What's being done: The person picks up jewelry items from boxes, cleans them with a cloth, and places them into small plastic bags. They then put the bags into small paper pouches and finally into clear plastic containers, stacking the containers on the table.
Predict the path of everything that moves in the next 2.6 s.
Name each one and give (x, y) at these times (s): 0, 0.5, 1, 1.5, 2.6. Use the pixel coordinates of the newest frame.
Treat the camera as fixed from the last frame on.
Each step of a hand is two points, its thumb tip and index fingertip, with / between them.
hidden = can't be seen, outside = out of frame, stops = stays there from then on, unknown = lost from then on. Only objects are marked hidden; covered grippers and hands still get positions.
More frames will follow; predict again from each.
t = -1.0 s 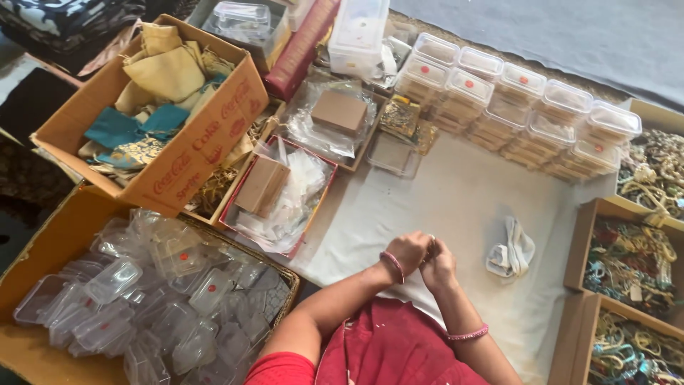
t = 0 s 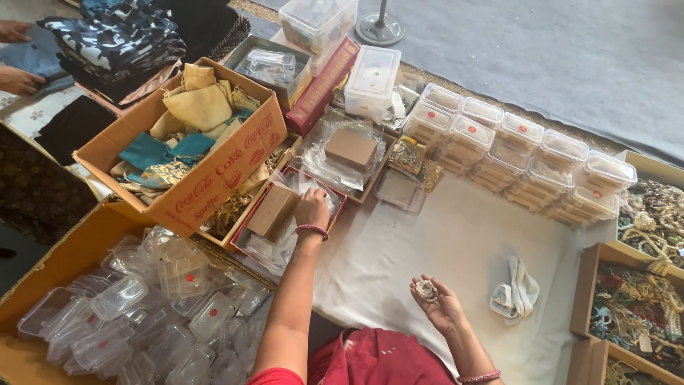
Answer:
small clear plastic bag: hidden hidden hidden (279, 158) (419, 247)
left hand: (324, 199)/(323, 195) (322, 205)/(312, 199) (332, 200)/(321, 196) (276, 159)/(273, 156) (416, 254)/(420, 247)
right hand: (435, 279)/(423, 276) (441, 281)/(430, 277) (436, 281)/(425, 277) (434, 284)/(423, 281) (438, 263)/(428, 261)

